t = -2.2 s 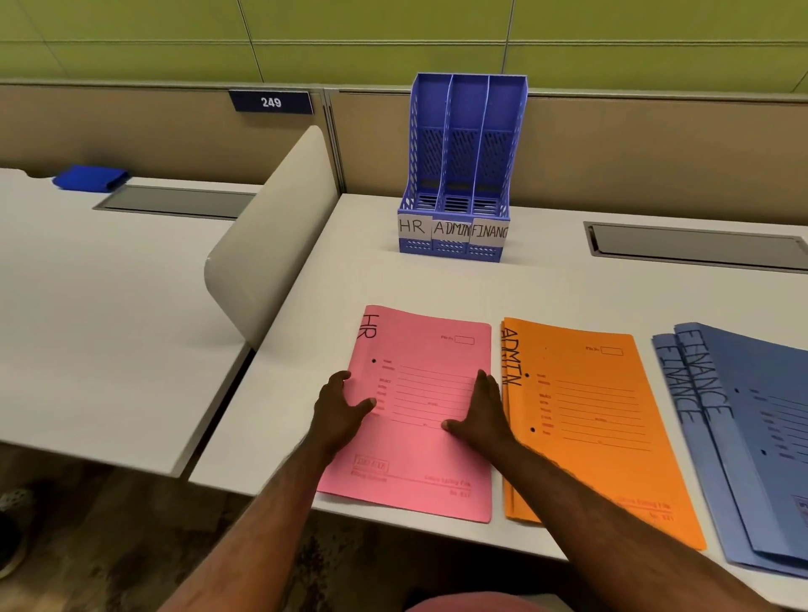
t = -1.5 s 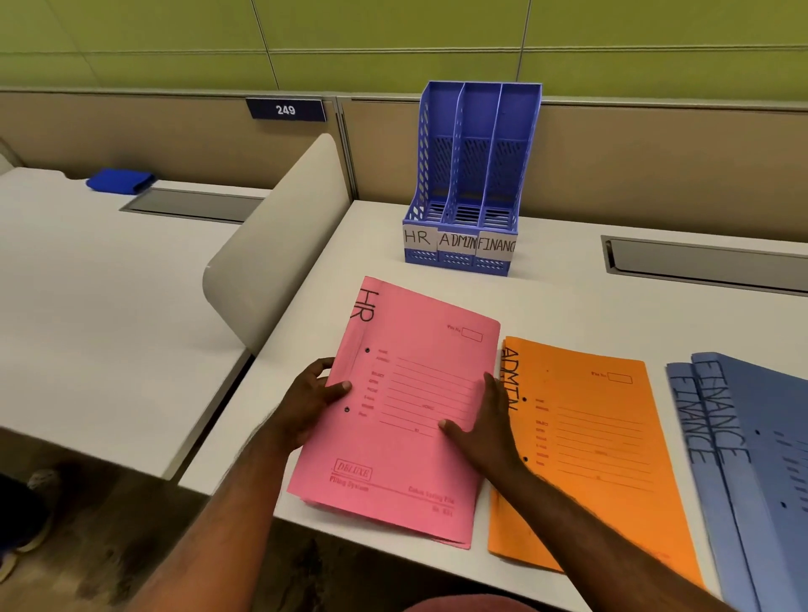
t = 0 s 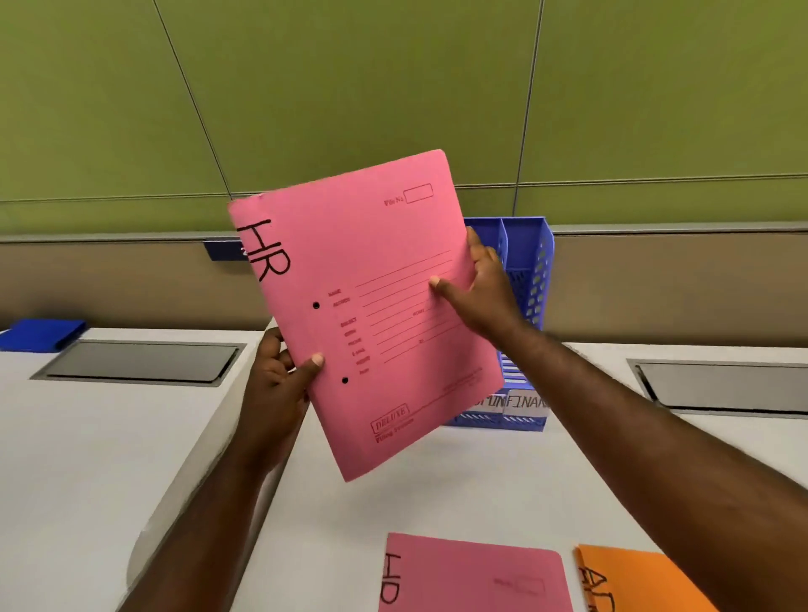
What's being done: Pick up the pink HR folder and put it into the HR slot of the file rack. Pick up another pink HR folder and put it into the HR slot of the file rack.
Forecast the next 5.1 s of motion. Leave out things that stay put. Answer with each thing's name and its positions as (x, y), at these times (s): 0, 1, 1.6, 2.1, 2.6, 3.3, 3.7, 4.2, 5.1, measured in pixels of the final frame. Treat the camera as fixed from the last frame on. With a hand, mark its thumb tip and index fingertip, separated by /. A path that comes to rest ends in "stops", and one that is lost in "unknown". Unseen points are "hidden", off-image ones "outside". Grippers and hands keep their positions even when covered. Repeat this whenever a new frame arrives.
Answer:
pink HR folder: (372, 309) (397, 220) (417, 254) (422, 270) (416, 283) (424, 330) stops
pink HR folder: (473, 580) (473, 580) (473, 580) (473, 580) (473, 580) (473, 580) (473, 580) (444, 603) (442, 577)
left hand: (318, 354)/(308, 324) (393, 270)/(382, 251) (418, 302)/(406, 284) (422, 333)/(413, 313) (415, 346)/(402, 322) (389, 489)/(371, 453) outside/(368, 595) outside outside
right hand: (431, 279)/(471, 231) (371, 190)/(409, 121) (383, 244)/(413, 171) (390, 286)/(416, 214) (396, 310)/(426, 237) (474, 525)/(498, 458) outside/(562, 611) outside outside

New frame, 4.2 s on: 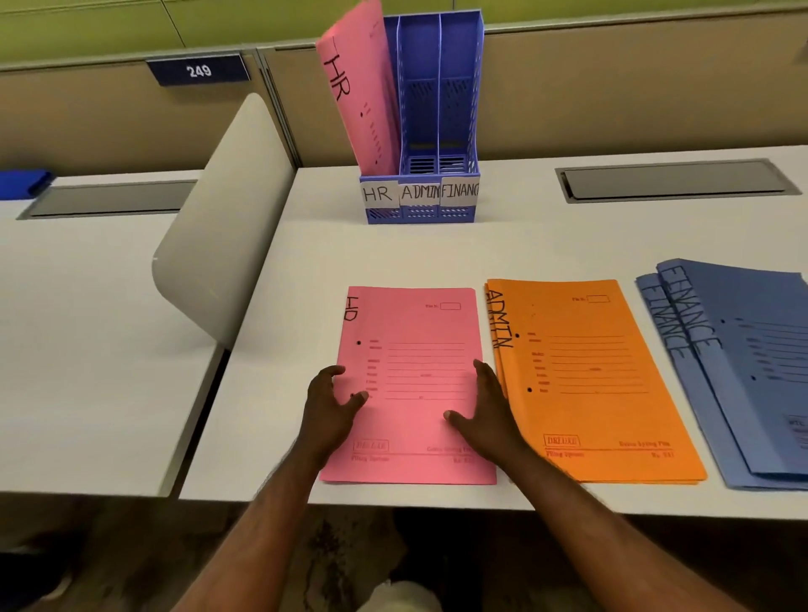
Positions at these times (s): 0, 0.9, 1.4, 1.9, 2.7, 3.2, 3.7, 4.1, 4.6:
pink HR folder: (409, 381) (407, 363) (401, 296) (365, 181) outside outside (369, 52) (375, 83) (370, 95)
left hand: (363, 393)/(343, 367) (343, 379)/(339, 357) (322, 286)/(320, 269) (300, 176)/(289, 147) (281, 7)/outside (327, 37)/(314, 5) (363, 84)/(350, 62) (370, 116)/(355, 89) (371, 135)/(350, 103)
right hand: (444, 411)/(477, 359) (456, 380)/(491, 337) (453, 273)/(474, 235) (415, 123)/(445, 67) outside outside (317, 21)/outside (337, 64)/outside (345, 104)/(352, 24)

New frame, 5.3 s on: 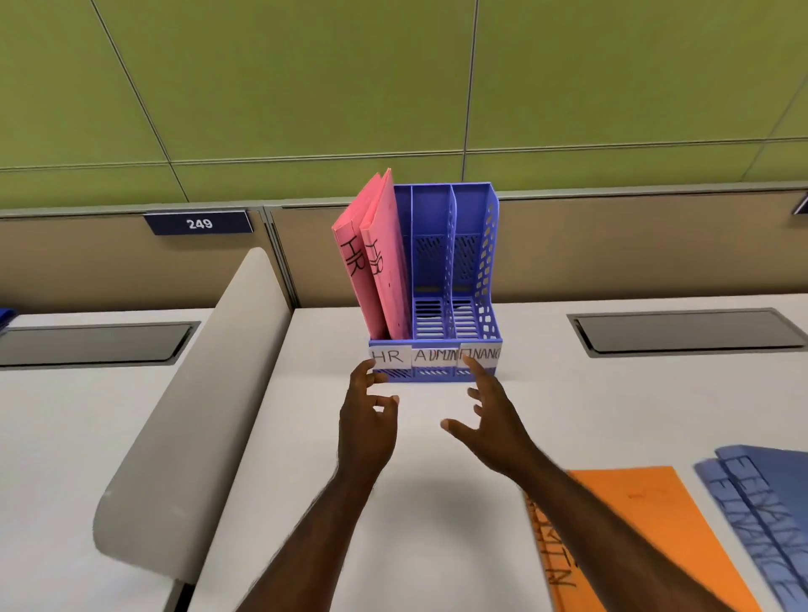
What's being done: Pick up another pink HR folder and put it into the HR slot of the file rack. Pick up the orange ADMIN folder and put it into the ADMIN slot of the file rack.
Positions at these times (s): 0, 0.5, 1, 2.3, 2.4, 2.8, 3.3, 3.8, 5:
orange ADMIN folder: (644, 543) (644, 543) outside outside (675, 593) (602, 491) (499, 354) (420, 246) (415, 198)
left hand: (396, 403)/(378, 367) (512, 572)/(495, 524) outside outside outside (573, 576)/(541, 526) (443, 388)/(429, 349) (375, 311)/(372, 284) (417, 267)/(409, 246)
right hand: (443, 429)/(469, 363) (610, 597)/(622, 528) outside outside outside (715, 516)/(726, 481) (589, 354)/(605, 322) (487, 245)/(518, 197) (415, 227)/(435, 105)

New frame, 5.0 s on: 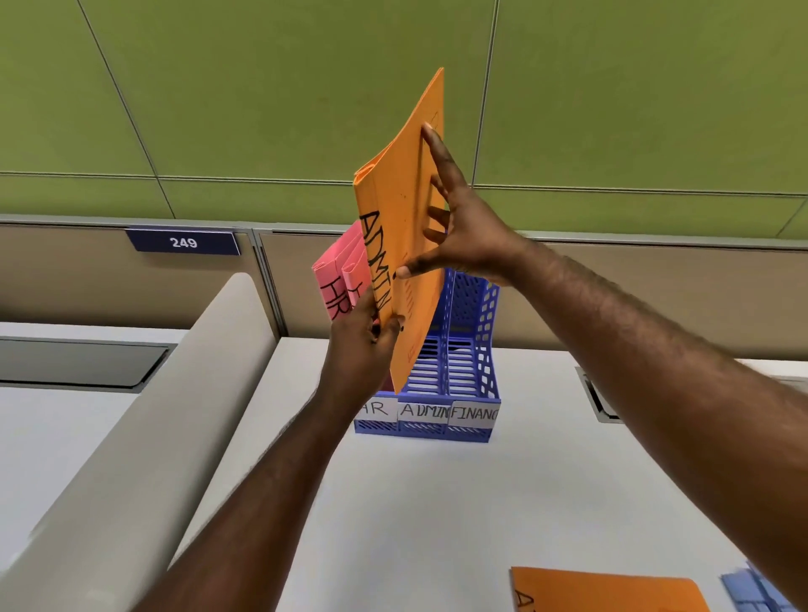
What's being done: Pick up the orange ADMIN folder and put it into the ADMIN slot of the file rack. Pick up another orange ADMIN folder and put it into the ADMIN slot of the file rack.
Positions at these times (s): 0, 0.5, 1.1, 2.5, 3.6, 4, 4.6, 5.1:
orange ADMIN folder: (407, 233) (428, 257) (436, 295) (446, 340) stops
orange ADMIN folder: (606, 593) (606, 593) (606, 593) (606, 593) outside outside (512, 504) (418, 308)
left hand: (400, 315)/(394, 289) (414, 323)/(410, 302) (422, 361)/(414, 331) outside outside outside (443, 590)/(439, 539) (357, 398)/(339, 343)
right hand: (398, 273)/(430, 135) (405, 288)/(436, 173) (407, 326)/(417, 237) outside outside outside (643, 545)/(654, 501) (526, 299)/(563, 249)

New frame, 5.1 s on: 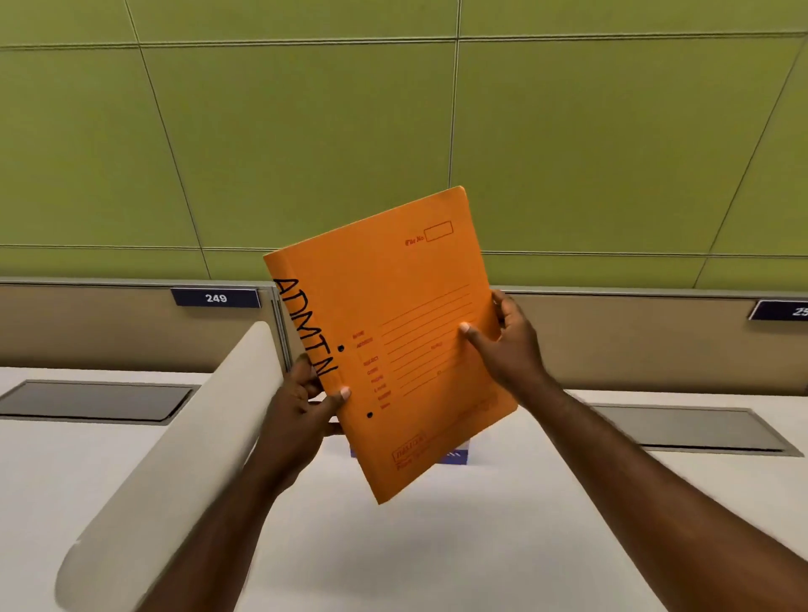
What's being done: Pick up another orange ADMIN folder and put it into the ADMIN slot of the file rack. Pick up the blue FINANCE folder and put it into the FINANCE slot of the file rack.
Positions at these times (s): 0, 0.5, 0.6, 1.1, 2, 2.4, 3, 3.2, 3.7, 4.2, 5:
orange ADMIN folder: (398, 338) (346, 245) (343, 232) (365, 244) (399, 315) (401, 328) (396, 336) stops
left hand: (347, 383)/(336, 347) (331, 307)/(319, 273) (338, 299)/(326, 266) (368, 301)/(358, 277) (399, 358)/(389, 328) (403, 376)/(388, 344) (389, 395)/(376, 362) (396, 437)/(376, 400) (510, 596)/(501, 541) outside outside
right hand: (463, 323)/(490, 290) (397, 252)/(430, 193) (391, 245)/(421, 187) (382, 238)/(399, 191) (389, 315)/(398, 250) (392, 338)/(398, 278) (396, 374)/(411, 310) (424, 434)/(440, 375) outside/(575, 555) outside outside

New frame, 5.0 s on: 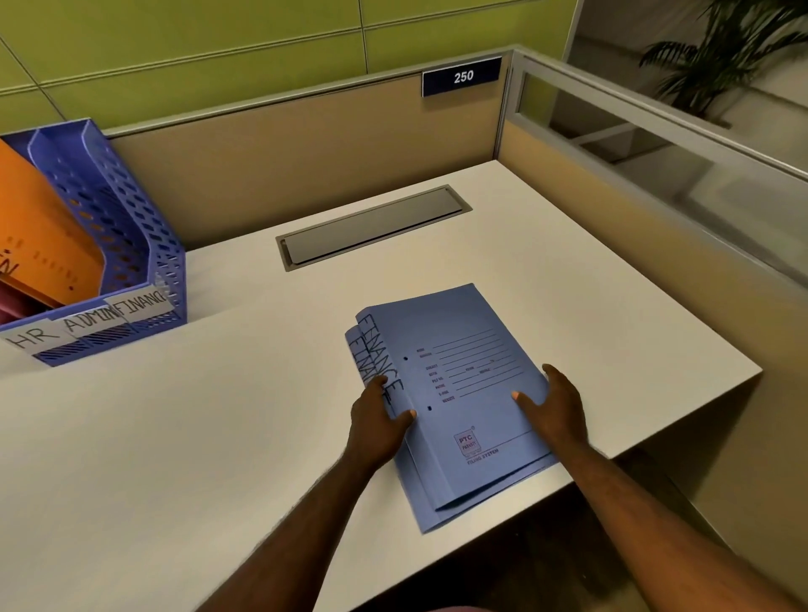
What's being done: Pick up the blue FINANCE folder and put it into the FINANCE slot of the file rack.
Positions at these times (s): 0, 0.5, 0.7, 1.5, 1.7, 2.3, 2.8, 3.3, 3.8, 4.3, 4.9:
blue FINANCE folder: (462, 385) (455, 387) (457, 386) (458, 375) (456, 356) (302, 336) (163, 310) (9, 219) outside outside (3, 122)
left hand: (416, 412)/(386, 378) (415, 379)/(388, 368) (406, 378)/(399, 378) (399, 376)/(392, 360) (378, 367)/(371, 351) (174, 353)/(185, 340) outside outside outside outside outside
right hand: (514, 393)/(546, 368) (515, 398)/(541, 374) (516, 398)/(542, 374) (519, 385)/(547, 363) (516, 351)/(531, 342) (331, 332)/(338, 320) (161, 291)/(185, 272) outside/(27, 134) outside outside outside

